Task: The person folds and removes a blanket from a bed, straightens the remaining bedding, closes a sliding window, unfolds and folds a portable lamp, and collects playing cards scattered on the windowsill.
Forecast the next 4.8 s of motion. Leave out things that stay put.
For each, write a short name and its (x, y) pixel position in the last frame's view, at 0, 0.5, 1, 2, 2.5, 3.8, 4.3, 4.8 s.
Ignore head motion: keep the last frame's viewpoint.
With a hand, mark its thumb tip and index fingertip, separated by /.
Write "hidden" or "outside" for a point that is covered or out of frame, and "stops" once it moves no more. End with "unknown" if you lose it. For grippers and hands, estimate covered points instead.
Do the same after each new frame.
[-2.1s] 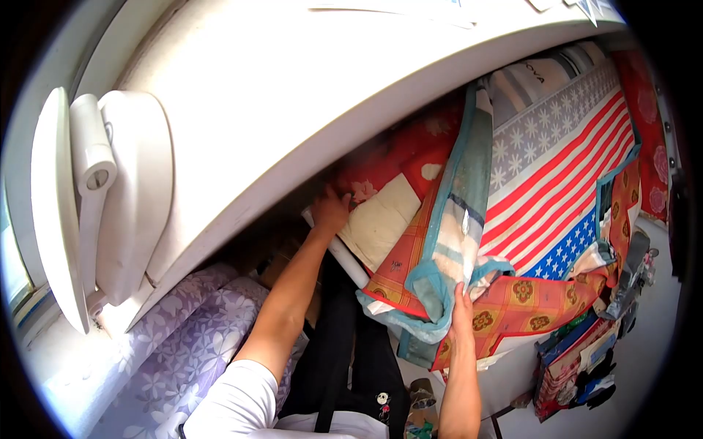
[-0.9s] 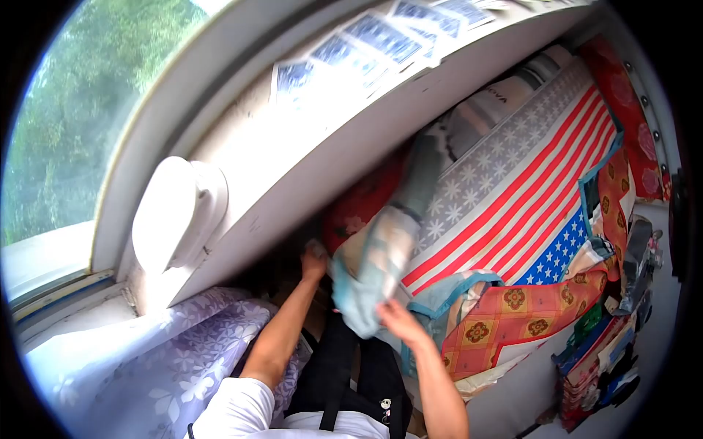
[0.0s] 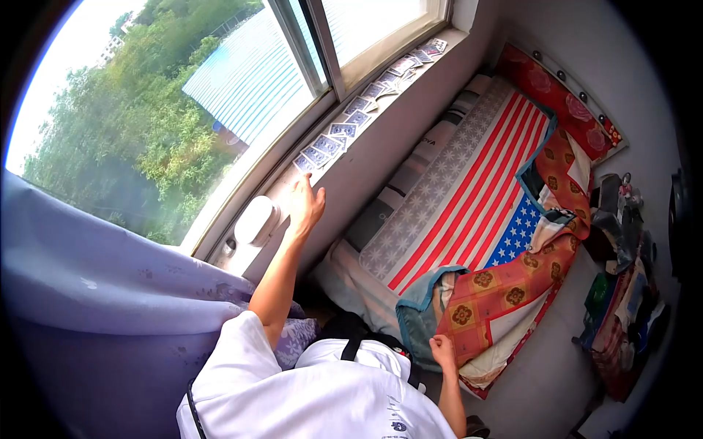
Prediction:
blue-backed playing cards: (365, 105) (365, 105) (365, 101) (366, 103) (382, 93) (385, 100) (385, 99) (379, 97)
left hand: (320, 189)/(306, 174) (318, 168)/(314, 154) (322, 156)/(320, 141) (333, 140)/(329, 127) (361, 131)/(354, 115) unknown
right hand: (430, 338)/(434, 336) (376, 200)/(380, 195) (335, 140)/(349, 122) (350, 117)/(357, 114) (389, 90)/(400, 86) (392, 86)/(401, 85) (381, 97)/(397, 83) (380, 93)/(381, 85)

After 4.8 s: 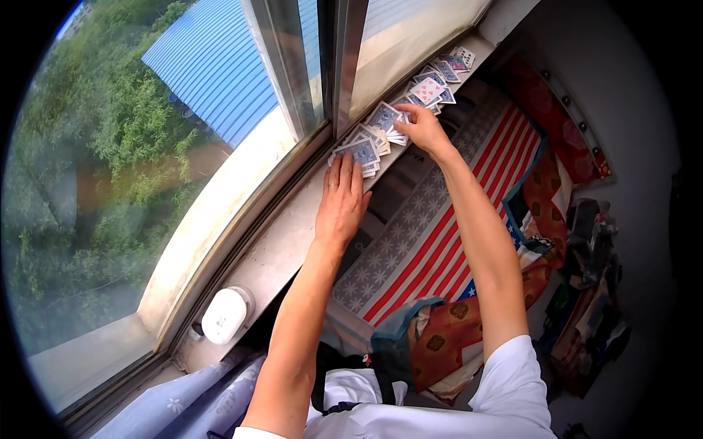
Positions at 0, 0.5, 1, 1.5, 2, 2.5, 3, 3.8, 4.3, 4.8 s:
blue-backed playing cards: (384, 123) (402, 119) (400, 115) (393, 119) (388, 129) (388, 129) (385, 136) (385, 130) stops
right hand: (393, 126)/(395, 111) (406, 116)/(406, 107) (459, 62)/(471, 54) (448, 65)/(464, 54) (456, 85)/(468, 84) (473, 81)/(478, 84) (395, 124)/(403, 112) (426, 83)/(446, 79) (443, 82)/(445, 79) (452, 81)/(453, 83)

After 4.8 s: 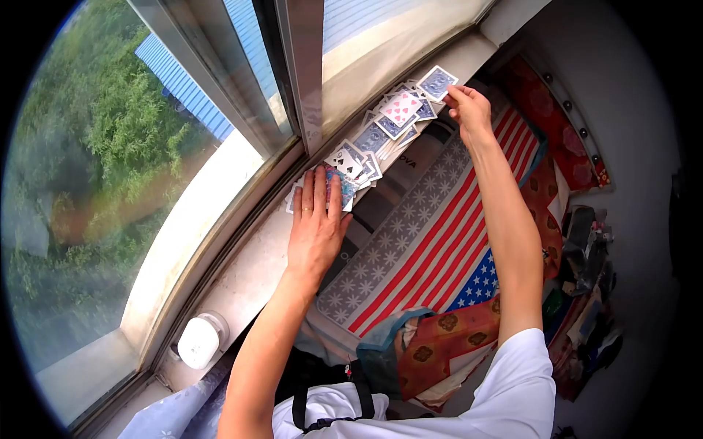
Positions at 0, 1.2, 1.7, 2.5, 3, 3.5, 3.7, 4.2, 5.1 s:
blue-backed playing cards: (366, 144) (366, 145) (367, 145) (362, 152) (359, 154) (356, 150) (354, 154) (352, 163) (348, 169)
left hand: (345, 216)/(335, 175) (346, 216)/(335, 175) (347, 214)/(336, 176) (347, 216)/(316, 173) (346, 214)/(339, 176) (347, 214)/(331, 174) (347, 214)/(330, 173) (346, 214)/(331, 176) (345, 215)/(321, 174)
right hand: (449, 87)/(450, 88) (450, 90)/(455, 89) (437, 105)/(442, 107) (362, 159)/(365, 156) (405, 116)/(417, 113) (401, 117)/(418, 97) (394, 127)/(403, 112) (381, 132)/(392, 126) (384, 135)/(389, 132)

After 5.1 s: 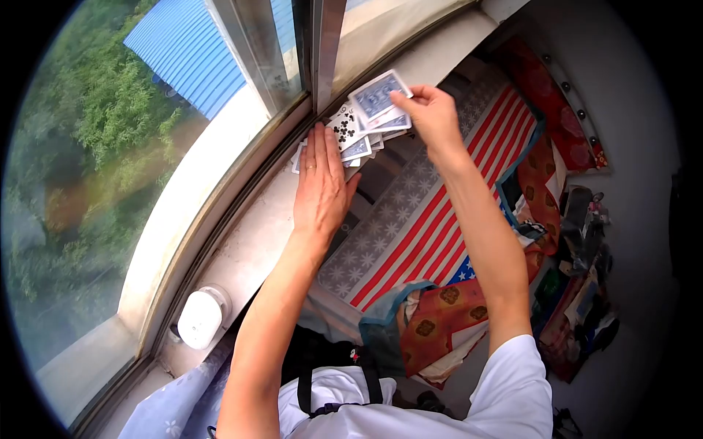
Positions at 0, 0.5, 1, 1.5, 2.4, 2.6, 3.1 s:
blue-backed playing cards: (357, 126) (355, 129) (346, 129) (346, 139) (262, 229) stops
left hand: (354, 174)/(330, 130) (354, 173)/(338, 132) (354, 175)/(334, 131) (358, 178)/(334, 136) (260, 246)/(227, 227) (262, 243)/(220, 221) (258, 242)/(228, 220)
right hand: (394, 93)/(398, 92) (397, 100)/(403, 102) (369, 96)/(374, 109) (353, 137)/(356, 129) (280, 233)/(277, 185) (278, 234)/(279, 173) (283, 232)/(283, 170)

